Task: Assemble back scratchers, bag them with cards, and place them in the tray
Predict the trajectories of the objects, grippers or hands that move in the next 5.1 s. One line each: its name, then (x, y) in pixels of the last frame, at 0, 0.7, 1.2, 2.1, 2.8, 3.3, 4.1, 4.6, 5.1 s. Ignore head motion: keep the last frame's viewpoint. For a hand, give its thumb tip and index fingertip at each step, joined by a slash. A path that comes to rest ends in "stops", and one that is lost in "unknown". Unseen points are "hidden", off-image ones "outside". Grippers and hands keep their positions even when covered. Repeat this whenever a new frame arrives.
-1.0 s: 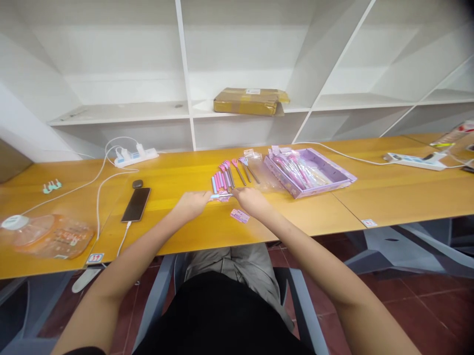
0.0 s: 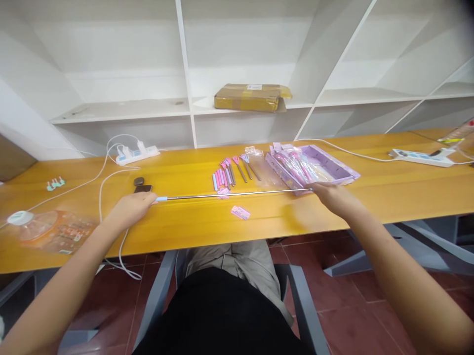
blue telescopic back scratcher: (233, 194) (235, 198) (222, 194) (206, 173) (201, 174) (207, 179) (230, 174) (214, 189) (214, 189)
clear plastic bag: (261, 168) (261, 168) (261, 168) (261, 168) (265, 160) (207, 179) (190, 182) (185, 177) (174, 171)
left hand: (153, 203)/(150, 207) (156, 209)/(153, 212) (211, 197)/(207, 199) (201, 184)/(201, 191) (205, 185)/(205, 183) (213, 189)/(212, 190) (195, 176)/(193, 181) (188, 171)/(186, 178) (197, 176)/(194, 180)
right hand: (319, 192)/(305, 189) (322, 194)/(309, 189) (237, 194)/(233, 194) (260, 163)/(259, 161) (263, 160)/(261, 159) (215, 180)/(209, 183) (228, 169)/(225, 173) (215, 188)/(219, 196) (215, 190)/(212, 186)

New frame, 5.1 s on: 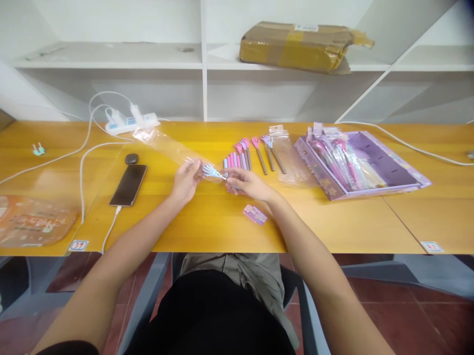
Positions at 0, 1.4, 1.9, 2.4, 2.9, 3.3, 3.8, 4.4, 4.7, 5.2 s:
blue telescopic back scratcher: (224, 178) (204, 168) (195, 166) (197, 158) (195, 158) (202, 157) (201, 156) (204, 162) (213, 162) (221, 199)
clear plastic bag: (172, 149) (184, 160) (186, 158) (193, 154) (192, 154) (196, 151) (196, 149) (197, 154) (211, 157) (220, 194)
left hand: (203, 159)/(198, 164) (209, 164)/(207, 169) (222, 179)/(221, 180) (219, 174)/(216, 175) (217, 169)/(215, 174) (222, 175)/(219, 178) (228, 185)/(221, 182) (228, 187)/(221, 190) (227, 192)/(224, 194) (220, 177)/(219, 178)
right hand: (225, 181)/(221, 174) (226, 189)/(223, 176) (218, 192)/(219, 179) (229, 169)/(223, 173) (220, 187)/(223, 183) (221, 184)/(225, 183) (220, 181)/(225, 182) (221, 179)/(225, 172) (224, 177)/(223, 175) (218, 194)/(223, 192)

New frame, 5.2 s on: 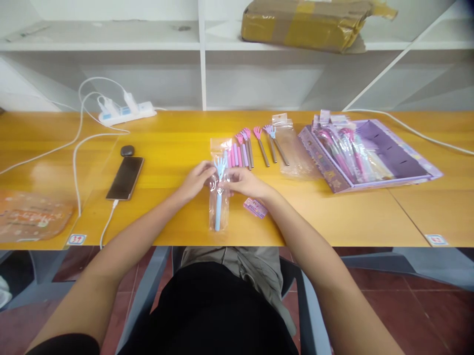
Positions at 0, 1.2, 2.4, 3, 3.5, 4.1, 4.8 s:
blue telescopic back scratcher: (219, 192) (219, 210) stops
clear plastic bag: (219, 187) (220, 215) (217, 215) stops
small pink printed card: hidden (237, 180) (230, 169) (229, 162) (229, 157) (229, 161) (226, 165)
left hand: (219, 169)/(217, 170) (219, 178)/(214, 169) (223, 186)/(224, 164) (224, 190)/(229, 166) (224, 187)/(230, 168) (225, 189)/(232, 168) (226, 187)/(224, 150)
right hand: (216, 187)/(222, 186) (234, 184)/(238, 176) (227, 167)/(219, 162) (232, 160)/(234, 159) (235, 159)/(234, 154) (231, 163)/(234, 159) (235, 156)/(231, 160)

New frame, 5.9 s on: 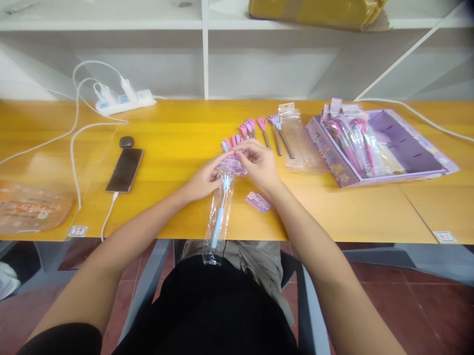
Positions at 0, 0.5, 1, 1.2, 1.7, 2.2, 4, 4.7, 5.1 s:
blue telescopic back scratcher: (221, 209) (216, 206) (214, 205) (215, 205) (214, 210) (207, 209) (365, 136) (362, 145) (362, 145)
clear plastic bag: (219, 213) (214, 210) (210, 207) (211, 207) (211, 211) (204, 210) (362, 130) (361, 139) (361, 139)
small pink printed card: (229, 164) (225, 163) (226, 160) (226, 161) (227, 162) (227, 164) (351, 105) stops
light blue handle grip: (224, 147) (224, 147) (224, 147) (224, 147) (224, 147) (224, 147) (224, 147) (224, 151) (211, 151)
left hand: (227, 183)/(233, 155) (222, 179)/(226, 160) (224, 177)/(227, 161) (223, 178)/(227, 162) (225, 165)/(224, 166) (224, 161)/(219, 167) (205, 149)/(208, 153) (226, 167)/(232, 154) (212, 162)/(220, 161)
right hand: (234, 151)/(232, 153) (231, 162)/(229, 163) (227, 166)/(227, 167) (226, 162)/(229, 156) (220, 165)/(228, 165) (220, 167)/(223, 166) (355, 136)/(355, 141) (253, 149)/(251, 145) (269, 143)/(271, 140)

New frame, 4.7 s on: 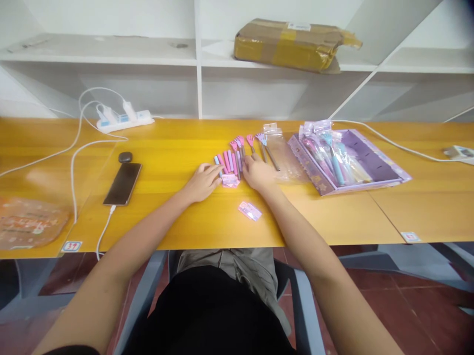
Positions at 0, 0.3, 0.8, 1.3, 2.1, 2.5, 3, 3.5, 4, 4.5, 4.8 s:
light blue handle grip: (218, 166) (207, 165) (204, 170) (209, 170) (215, 178) (216, 179) (216, 179) (205, 174) (208, 175) stops
blue claw on metal rod: (268, 152) (268, 152) (268, 151) (286, 153) (254, 164) (256, 164) (249, 167) (240, 163) (238, 165) (232, 170) (229, 172)
left hand: (221, 179)/(226, 168) (208, 176)/(215, 174) (204, 177)/(207, 175) (210, 173)/(210, 174) (218, 178)/(220, 181) (218, 180)/(220, 183) (218, 180)/(219, 184) (213, 173)/(211, 171) (202, 170)/(204, 170) (197, 171)/(202, 171) (198, 173)/(203, 173)
right hand: (244, 163)/(242, 160) (257, 159)/(259, 155) (271, 162)/(276, 160) (271, 144)/(267, 151) (250, 156)/(248, 166) (249, 158)/(245, 168) (244, 161)/(238, 170) (260, 149)/(259, 153) (248, 158)/(249, 159) (244, 176)/(240, 164) (239, 180)/(235, 168)

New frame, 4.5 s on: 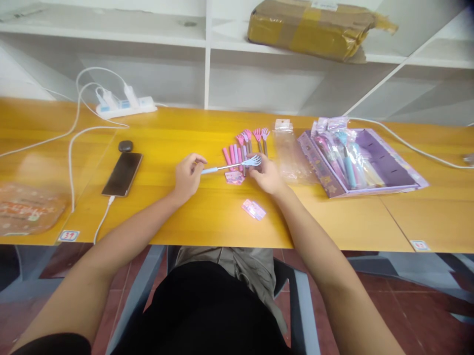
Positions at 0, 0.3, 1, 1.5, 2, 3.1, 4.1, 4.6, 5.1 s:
light blue handle grip: (209, 171) (209, 172) (209, 173) (212, 169) (217, 174) (140, 177) (215, 194) (213, 200) (186, 176)
blue claw on metal rod: (239, 165) (236, 167) (234, 169) (240, 165) (245, 172) (265, 190) (239, 199) (239, 203) (244, 183)
left hand: (200, 164)/(205, 164) (201, 166)/(206, 166) (200, 167)/(206, 168) (214, 166)/(211, 163) (223, 177)/(217, 181) (145, 181)/(145, 181) (206, 198)/(213, 198) (215, 205)/(214, 204) (186, 179)/(182, 179)
right hand: (249, 171)/(246, 159) (243, 176)/(240, 163) (239, 177)/(238, 165) (245, 167)/(248, 169) (254, 172)/(250, 171) (362, 203)/(354, 200) (255, 200)/(251, 202) (243, 205)/(244, 205) (288, 188)/(282, 191)

